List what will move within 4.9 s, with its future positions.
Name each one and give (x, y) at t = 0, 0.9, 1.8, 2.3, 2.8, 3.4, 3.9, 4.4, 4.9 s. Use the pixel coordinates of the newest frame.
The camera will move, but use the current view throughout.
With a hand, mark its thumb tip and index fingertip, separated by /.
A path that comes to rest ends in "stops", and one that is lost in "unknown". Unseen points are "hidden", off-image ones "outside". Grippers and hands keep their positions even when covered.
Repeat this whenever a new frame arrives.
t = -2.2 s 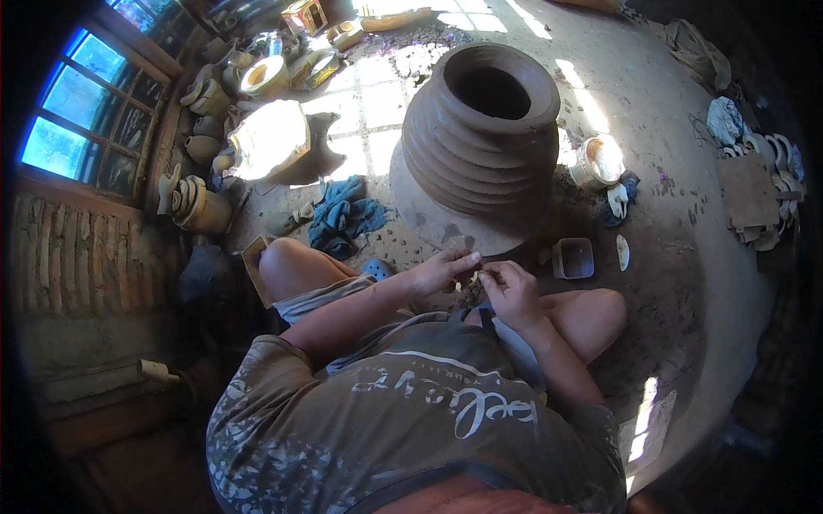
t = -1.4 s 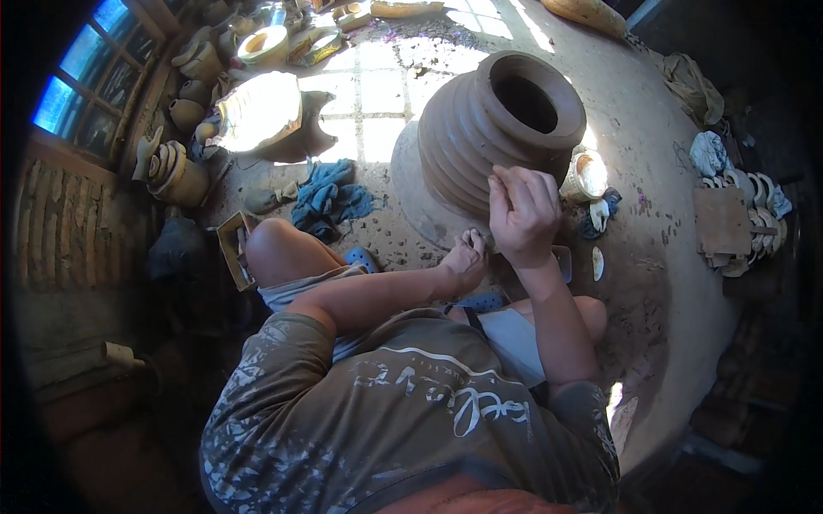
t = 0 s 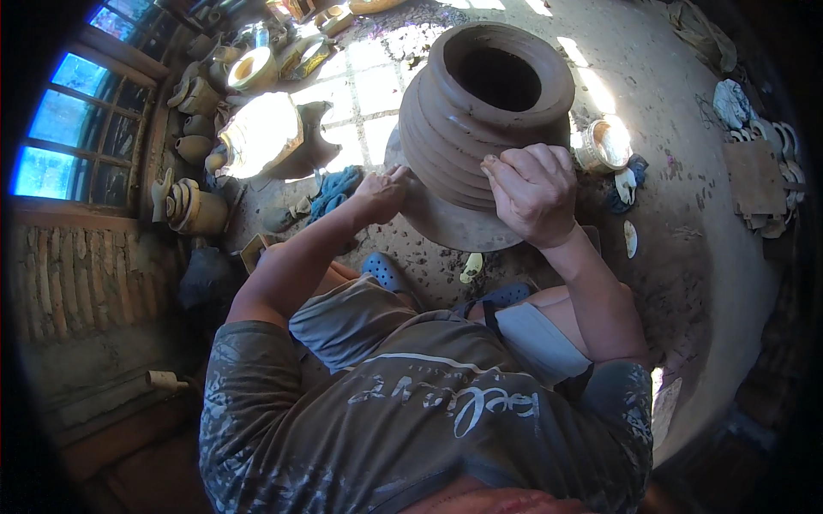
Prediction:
small piece of clay: (489, 162) hidden hidden hidden hidden (507, 194) (455, 170) (458, 170) (496, 178)
left hand: (391, 201)/(397, 187) (390, 189)/(399, 177) (460, 249)/(469, 232) (439, 242)/(441, 229) (416, 222)/(406, 207) (424, 236)/(419, 220) (457, 245)/(452, 240) (445, 244)/(441, 237) (412, 220)/(410, 215)
right hand: (496, 170)/(495, 167) (563, 164)/(572, 142) (409, 235)/(412, 232) (505, 174)/(529, 181) (547, 212)/(547, 207) (507, 198)/(514, 191) (459, 176)/(462, 170) (466, 176)/(462, 173) (506, 185)/(502, 182)

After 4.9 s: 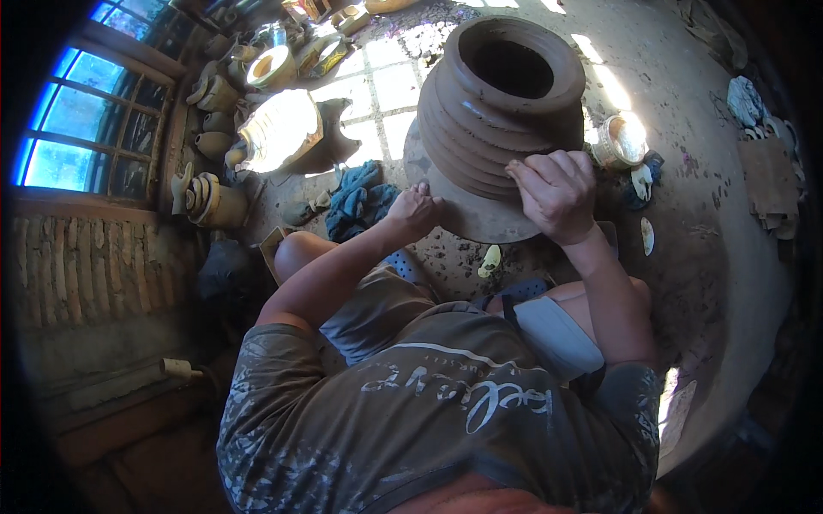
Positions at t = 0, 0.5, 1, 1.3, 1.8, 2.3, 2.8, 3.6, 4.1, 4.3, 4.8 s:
small piece of clay: (512, 166) hidden hidden hidden hidden (483, 241) (490, 242) hidden hidden hidden hidden
left hand: (431, 213)/(429, 207) (466, 249)/(461, 234) (447, 231)/(441, 212) (455, 233)/(454, 223) (458, 225)/(441, 220) (484, 228)/(483, 252) (486, 229)/(479, 259) (506, 26)/(476, 20) (522, 29)/(507, 22) (524, 29)/(515, 23) (494, 25)/(461, 23)
right hand: (523, 173)/(518, 170) (573, 145)/(570, 148) (566, 150)/(567, 158) (548, 161)/(545, 175) (484, 231)/(494, 212) (485, 261)/(488, 244) (495, 256)/(497, 244) (507, 132)/(530, 129) (495, 116)/(547, 72) (514, 118)/(554, 81) (590, 118)/(587, 101)

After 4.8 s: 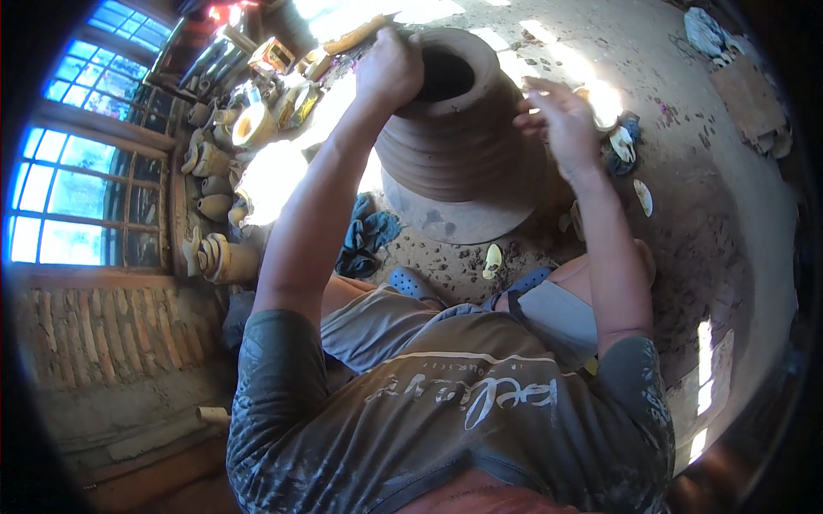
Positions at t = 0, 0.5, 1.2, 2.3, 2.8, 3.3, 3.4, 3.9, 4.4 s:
small piece of clay: hidden hidden hidden (450, 233) (452, 231) (464, 238) (459, 230) (479, 240) (507, 193)
left hand: (418, 39)/(392, 47) (428, 61)/(414, 48) (420, 63)/(408, 51) (440, 226)/(441, 266) (453, 228)/(458, 245) (468, 242)/(474, 256) (467, 239)/(471, 250) (471, 235)/(470, 260) (462, 254)/(451, 238)
right hand: (529, 95)/(526, 80) (447, 157)/(478, 106) (475, 122)/(483, 83) (457, 254)/(451, 227) (466, 254)/(460, 234) (475, 253)/(469, 234) (475, 251)/(469, 233) (486, 251)/(477, 238) (514, 201)/(511, 183)

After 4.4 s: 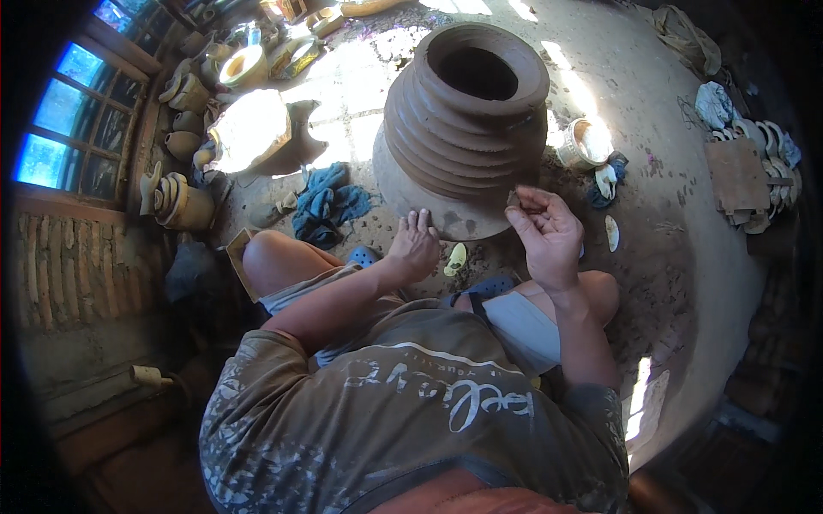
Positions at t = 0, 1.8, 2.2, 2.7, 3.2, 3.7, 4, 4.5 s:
small piece of clay: (512, 200) hidden (554, 154) (467, 131) (456, 124) (455, 120) (467, 125) (544, 135)
left hand: (434, 245)/(425, 228) (411, 227)/(405, 215) (392, 209)/(388, 200) (447, 244)/(443, 230) (458, 247)/(450, 235) (405, 217)/(401, 207) (392, 200)/(387, 196) (387, 202)/(383, 202)
right hand: (517, 209)/(517, 192) (509, 158)/(461, 127) (562, 164)/(556, 144) (472, 140)/(472, 130) (465, 132)/(460, 125) (461, 126)/(459, 122) (474, 134)/(472, 128) (546, 140)/(550, 130)

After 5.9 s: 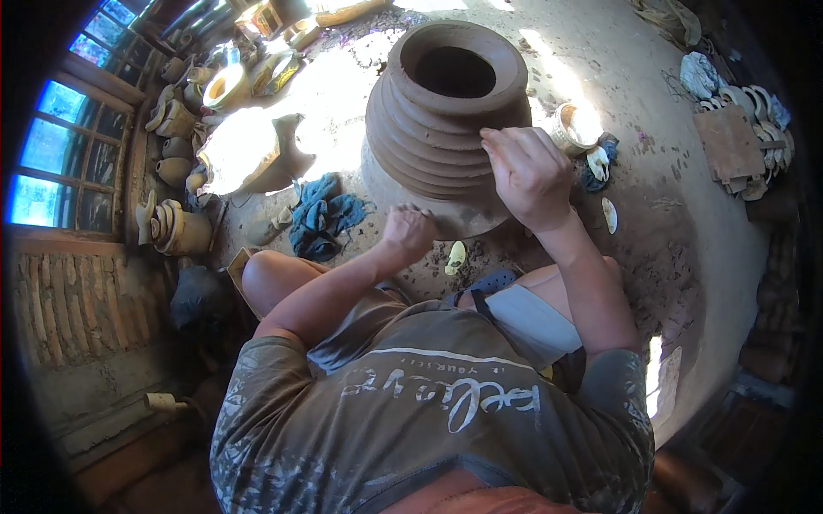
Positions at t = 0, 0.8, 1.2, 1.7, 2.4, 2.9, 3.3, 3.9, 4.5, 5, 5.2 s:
small piece of clay: (485, 135) (451, 126) (463, 128) (540, 112) hidden hidden (477, 179) (462, 130) (444, 130) (453, 126) (461, 128)
left hand: (423, 234)/(418, 223) (379, 195)/(375, 189) (370, 166)/(368, 165) (389, 162)/(389, 139) (435, 245)/(435, 240) (469, 248)/(473, 237) (444, 255)/(437, 248) (445, 254)/(440, 239) (426, 243)/(419, 232) (376, 202)/(376, 191) (369, 177)/(368, 171)
right hand: (495, 147)/(490, 137) (465, 139)/(462, 135) (478, 138)/(472, 133) (542, 114)/(543, 111) (479, 172)/(511, 132) (416, 216)/(418, 189) (476, 182)/(479, 177) (470, 138)/(466, 131) (452, 135)/(450, 132) (463, 134)/(459, 128) (475, 138)/(467, 128)

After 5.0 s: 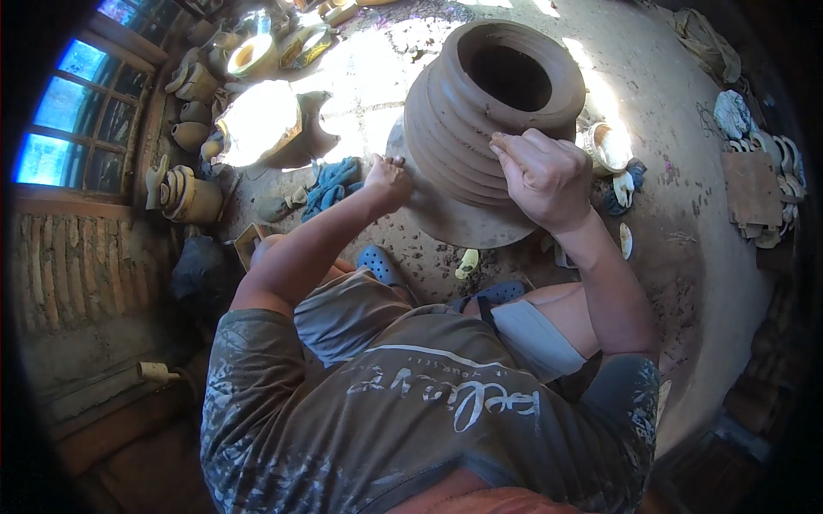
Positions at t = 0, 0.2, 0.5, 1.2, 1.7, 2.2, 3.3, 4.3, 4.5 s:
large ribbed clay pot: (492, 112) (490, 112) (490, 112) (489, 116) (488, 122) (489, 120) (470, 110) (487, 116) (487, 116)
small piece of clay: (495, 140) (504, 143) (564, 149) hidden hidden (488, 209) hidden (468, 245) (478, 232)
left hand: (397, 196)/(397, 184) (392, 168)/(392, 162) (398, 168)/(397, 160) (457, 274)/(462, 266) (507, 275)/(506, 270) (503, 264)/(509, 258) (395, 205)/(389, 202) (463, 237)/(461, 272) (475, 228)/(482, 249)
right hand: (504, 150)/(501, 144) (515, 156)/(510, 145) (568, 152)/(569, 144) (578, 122)/(572, 126) (571, 142)/(565, 149) (492, 210)/(494, 212) (554, 181)/(559, 171) (468, 266)/(469, 249) (480, 254)/(481, 236)

